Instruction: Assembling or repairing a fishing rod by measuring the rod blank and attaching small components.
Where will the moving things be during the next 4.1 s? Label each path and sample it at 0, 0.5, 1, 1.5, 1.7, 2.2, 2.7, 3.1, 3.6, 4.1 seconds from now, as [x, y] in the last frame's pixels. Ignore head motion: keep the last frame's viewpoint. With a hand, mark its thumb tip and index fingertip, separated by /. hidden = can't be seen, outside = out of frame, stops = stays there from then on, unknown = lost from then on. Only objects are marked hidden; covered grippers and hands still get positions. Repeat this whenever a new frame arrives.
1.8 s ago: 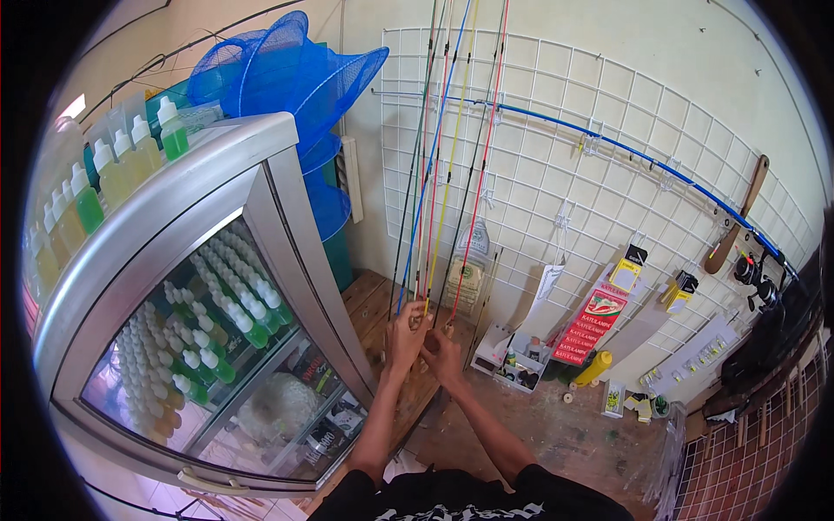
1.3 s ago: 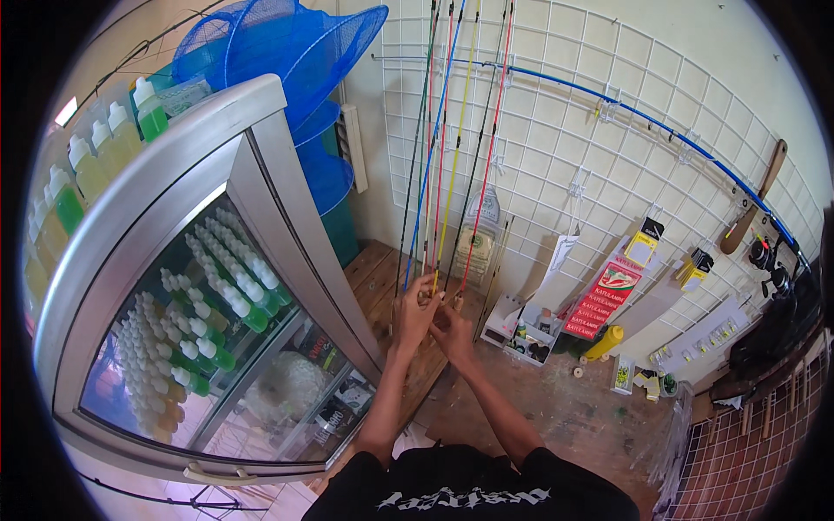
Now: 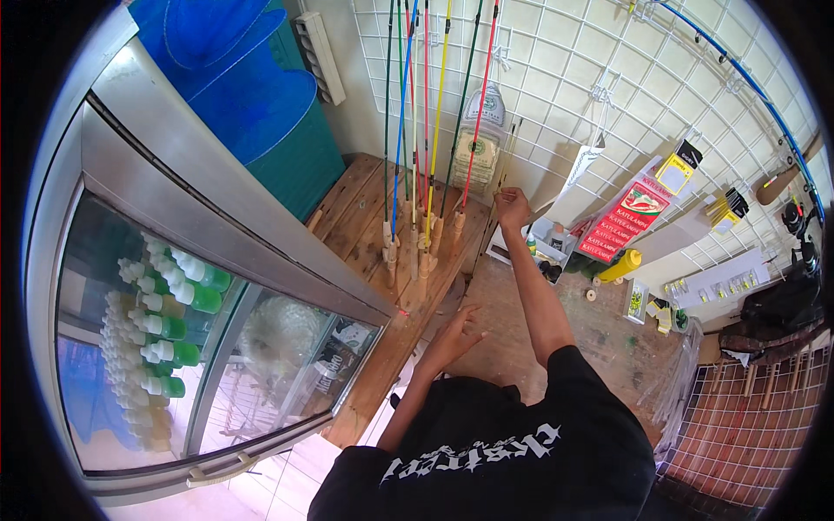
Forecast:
thin green fishing rod with wooden handle: [490, 221] [490, 221] [490, 221] [490, 221] [490, 221] [490, 221] [486, 252] [505, 277] [552, 343] [638, 366]
left hand: [484, 336]/[477, 306] [476, 334]/[470, 304] [475, 336]/[467, 308] [472, 336]/[465, 311] [473, 338]/[466, 314] [472, 342]/[467, 318] [468, 351]/[463, 328] [459, 323]/[456, 312] [448, 315]/[446, 308] [460, 317]/[454, 299]
right hand: [496, 193]/[503, 191] [496, 194]/[499, 193] [507, 191]/[508, 191] [500, 196]/[506, 194] [499, 198]/[505, 196] [498, 210]/[500, 207] [486, 226]/[488, 224] [489, 221]/[494, 218] [516, 229]/[517, 224] [562, 251]/[560, 245]

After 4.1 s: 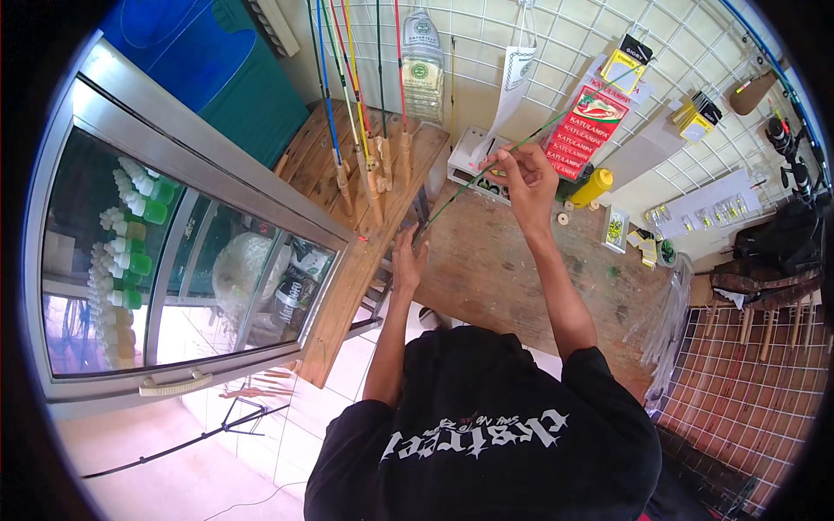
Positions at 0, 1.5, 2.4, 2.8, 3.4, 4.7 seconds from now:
thin green fishing rod with wooden handle: [480, 176] [515, 251] [738, 386] hidden hidden [757, 203]
left hand: [424, 243]/[415, 225] [403, 290]/[400, 286] [418, 294]/[416, 288] [459, 279]/[458, 272] [526, 251]/[527, 243] [588, 230]/[589, 213]
right hand: [503, 154]/[502, 150] [557, 159]/[545, 143] [708, 218]/[708, 197] [709, 231]/[714, 209] [750, 197]/[749, 173] [614, 209]/[620, 193]

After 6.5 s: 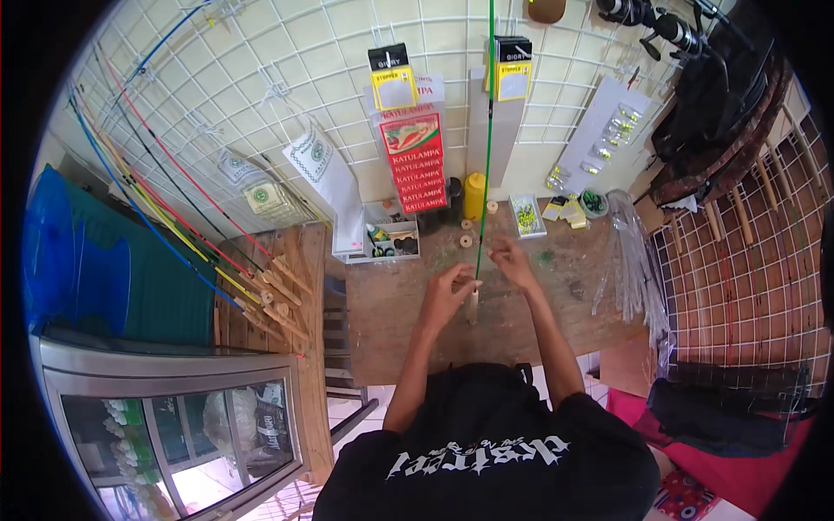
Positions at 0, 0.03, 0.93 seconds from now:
thin green fishing rod with wooden handle: [490, 137] [491, 138] [506, 162]
left hand: [478, 284]/[473, 270] [478, 284]/[473, 269] [457, 313]/[453, 297]
right hand: [489, 254]/[491, 241] [488, 253]/[491, 239] [475, 234]/[475, 228]

